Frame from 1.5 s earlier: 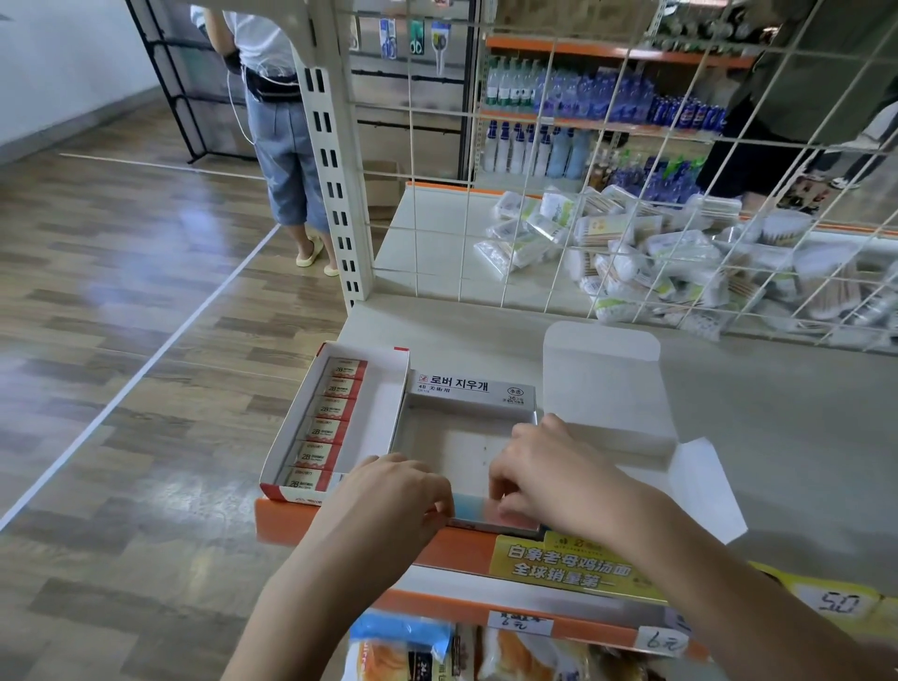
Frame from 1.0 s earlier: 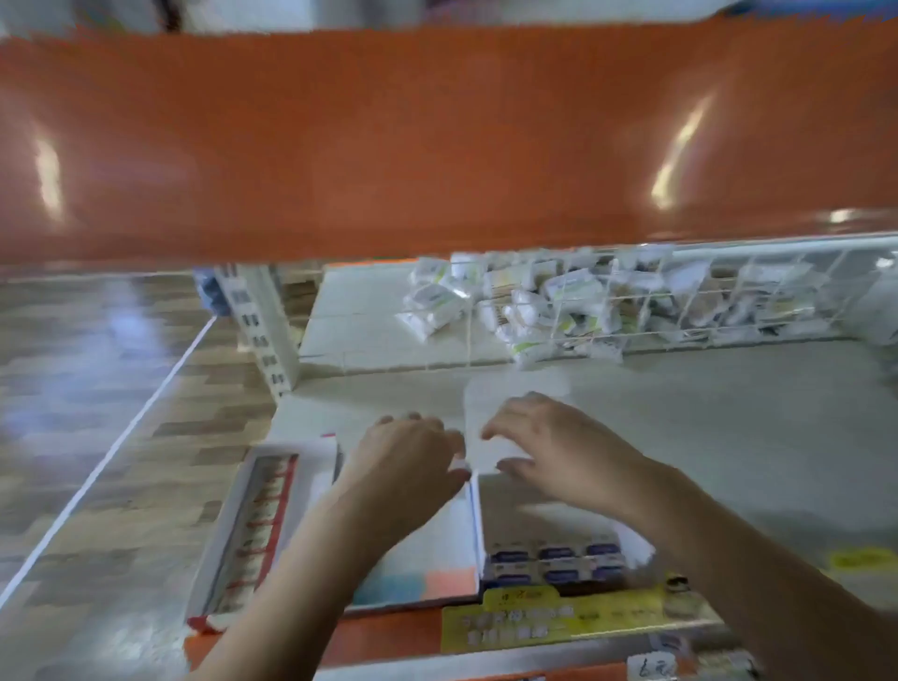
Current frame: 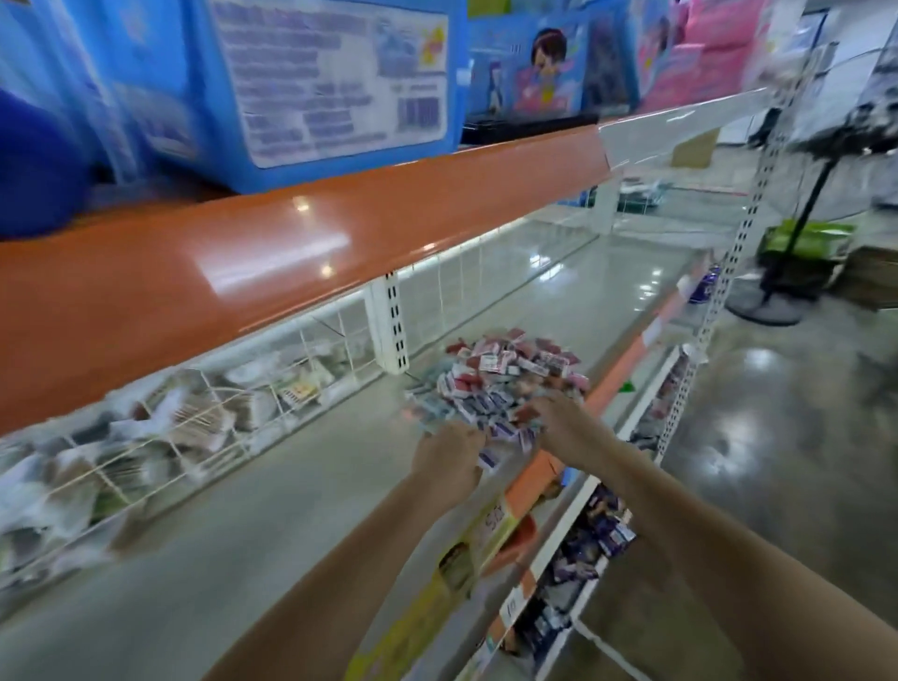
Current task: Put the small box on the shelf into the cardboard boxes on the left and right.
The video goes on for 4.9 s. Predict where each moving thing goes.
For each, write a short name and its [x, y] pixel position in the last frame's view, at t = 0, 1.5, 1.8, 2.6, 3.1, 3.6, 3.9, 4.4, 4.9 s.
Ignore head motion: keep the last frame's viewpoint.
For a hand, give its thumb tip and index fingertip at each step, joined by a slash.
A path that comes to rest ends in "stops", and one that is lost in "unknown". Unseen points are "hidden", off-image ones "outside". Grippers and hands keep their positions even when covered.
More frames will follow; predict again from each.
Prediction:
red and white boxed eraser: hidden [144, 674] outside hidden hidden hidden hidden hidden hidden
left hand: [473, 457]/[478, 439] outside outside unknown
right hand: [543, 424]/[527, 400] outside/[137, 661] outside unknown

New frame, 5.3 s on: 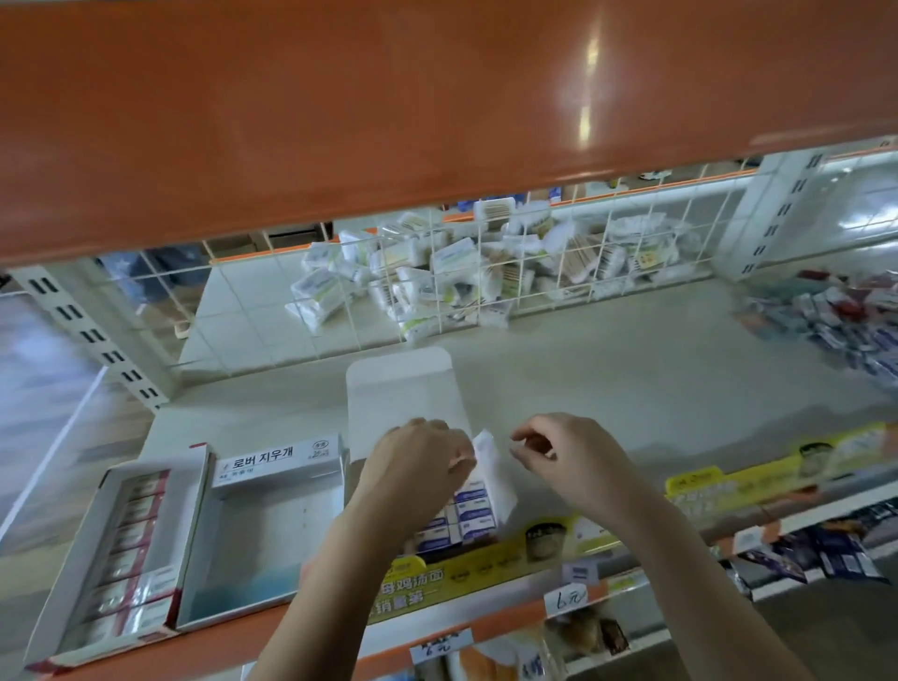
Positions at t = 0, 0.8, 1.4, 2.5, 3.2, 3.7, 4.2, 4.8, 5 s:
light blue eraser: hidden hidden hidden [716, 337] [419, 418] [352, 448] [331, 467] [273, 504] [261, 523]
blue and white boxed eraser: hidden hidden [896, 369] [763, 346] [464, 426] [419, 490] [423, 497] hidden hidden
left hand: [474, 443]/[479, 444] [840, 366]/[831, 344] [792, 328]/[774, 312] [710, 337]/[709, 339] [419, 415]/[426, 419] [353, 449]/[358, 442] [330, 464]/[339, 455] [276, 497]/[294, 480] [268, 511]/[290, 495]
right hand: [508, 443]/[506, 429] [892, 382]/[895, 370] [893, 361]/outside [769, 354]/[764, 339] [470, 435]/[460, 411] [405, 486]/[394, 464] [415, 481]/[400, 470] [371, 473]/[372, 471] [321, 478]/[347, 479]

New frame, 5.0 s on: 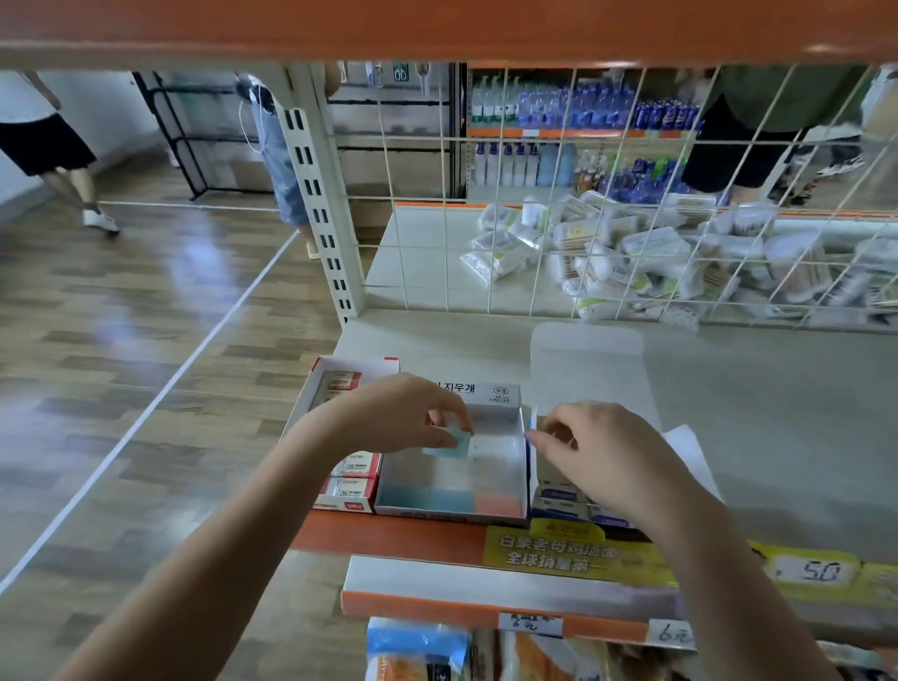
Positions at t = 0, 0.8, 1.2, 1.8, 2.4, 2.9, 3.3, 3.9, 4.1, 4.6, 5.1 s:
light blue eraser: [449, 444] [435, 467] [423, 474] [421, 473] [416, 469] [408, 471] stops
left hand: [460, 435]/[477, 428] [453, 454]/[466, 450] [438, 458]/[451, 459] [439, 463]/[450, 462] [432, 454]/[444, 453] [431, 457]/[442, 461] [551, 365]/[551, 360] outside outside outside outside
right hand: [522, 421]/[535, 430] [527, 449]/[555, 456] [526, 447]/[553, 458] [523, 446]/[551, 457] [525, 447]/[550, 459] [523, 444]/[551, 457] [583, 405]/[590, 390] outside outside outside outside

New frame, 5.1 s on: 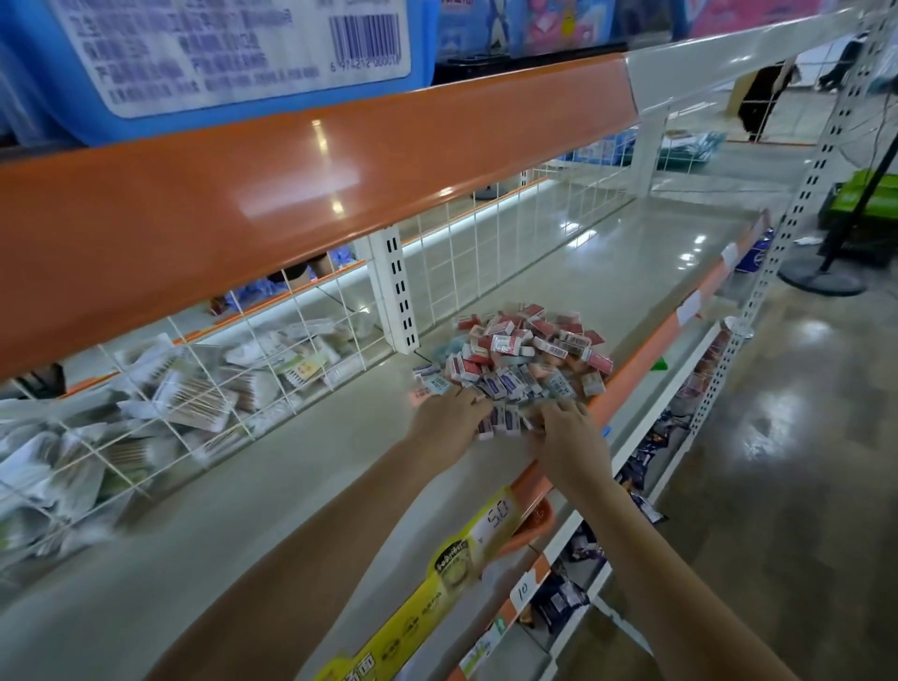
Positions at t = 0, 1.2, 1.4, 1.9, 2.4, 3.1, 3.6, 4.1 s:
blue and white boxed eraser: hidden [96, 663] outside outside outside outside outside hidden
blue and white boxed eraser: hidden [161, 616] outside outside outside outside hidden hidden
left hand: [465, 417]/[485, 393] [84, 677]/[87, 645] outside outside outside outside outside outside
right hand: [533, 419]/[533, 406] [195, 623]/[175, 594] outside outside outside outside outside outside

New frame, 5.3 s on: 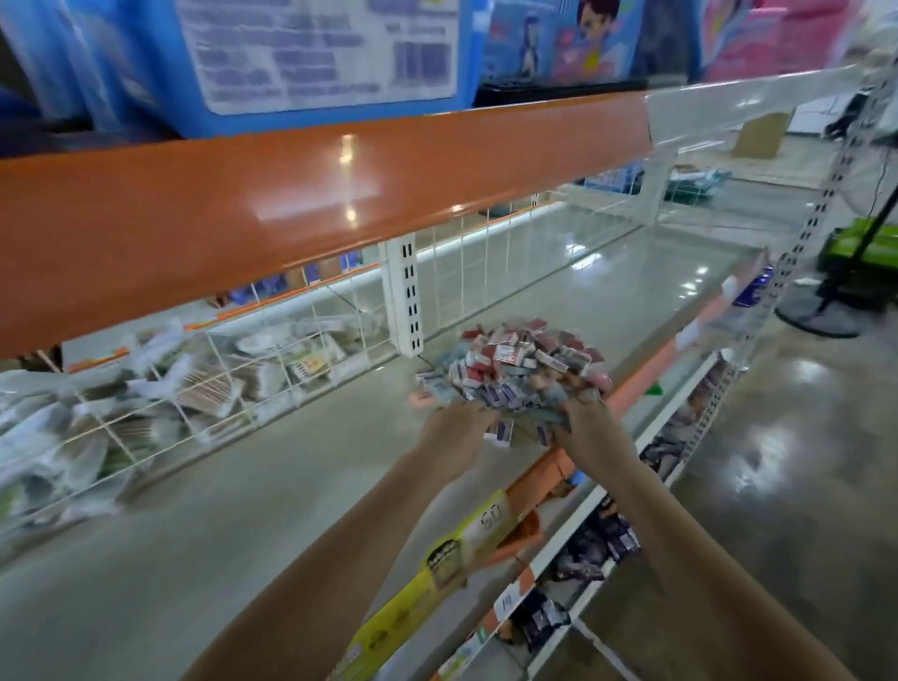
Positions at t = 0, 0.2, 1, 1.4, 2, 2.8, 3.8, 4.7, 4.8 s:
blue and white boxed eraser: [500, 433] [500, 433] [504, 438] [405, 480] outside outside hidden hidden hidden
light blue eraser: hidden hidden [551, 418] [459, 440] outside outside hidden outside outside
left hand: [462, 427]/[491, 412] [467, 421]/[496, 409] [495, 438]/[491, 418] [398, 479]/[395, 464] outside outside outside outside outside
right hand: [551, 417]/[563, 417] [548, 411]/[563, 411] [555, 429]/[552, 404] [460, 454]/[453, 426] outside outside outside outside outside

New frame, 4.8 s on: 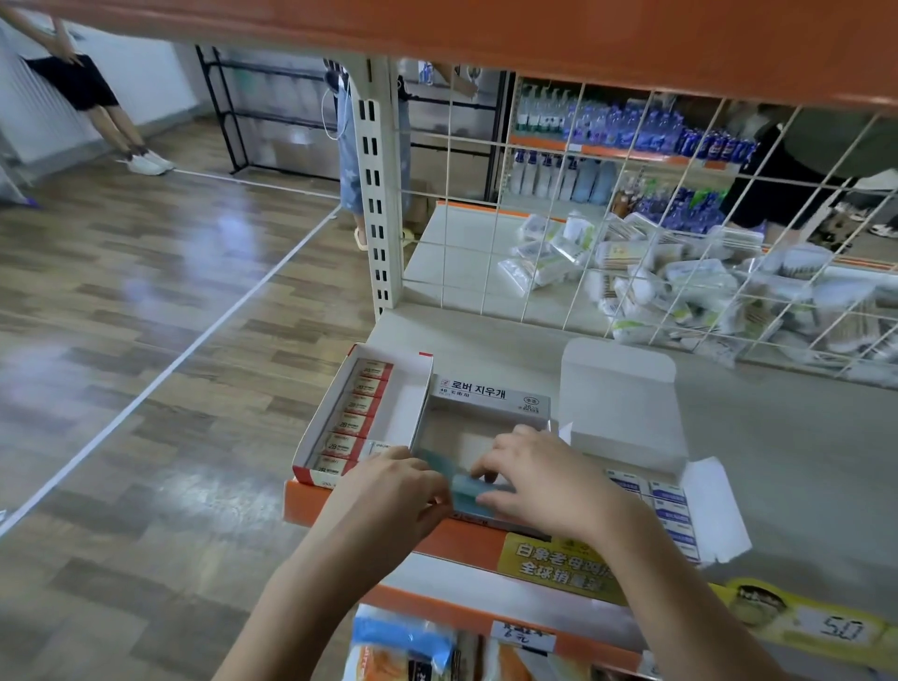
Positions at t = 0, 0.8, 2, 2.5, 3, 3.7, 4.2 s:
left hand: [465, 489]/[466, 480] [463, 489]/[466, 482] [640, 405]/[638, 386] outside outside outside outside
right hand: [464, 480]/[458, 456] [463, 474]/[466, 440] [629, 407]/[625, 372] outside outside outside outside

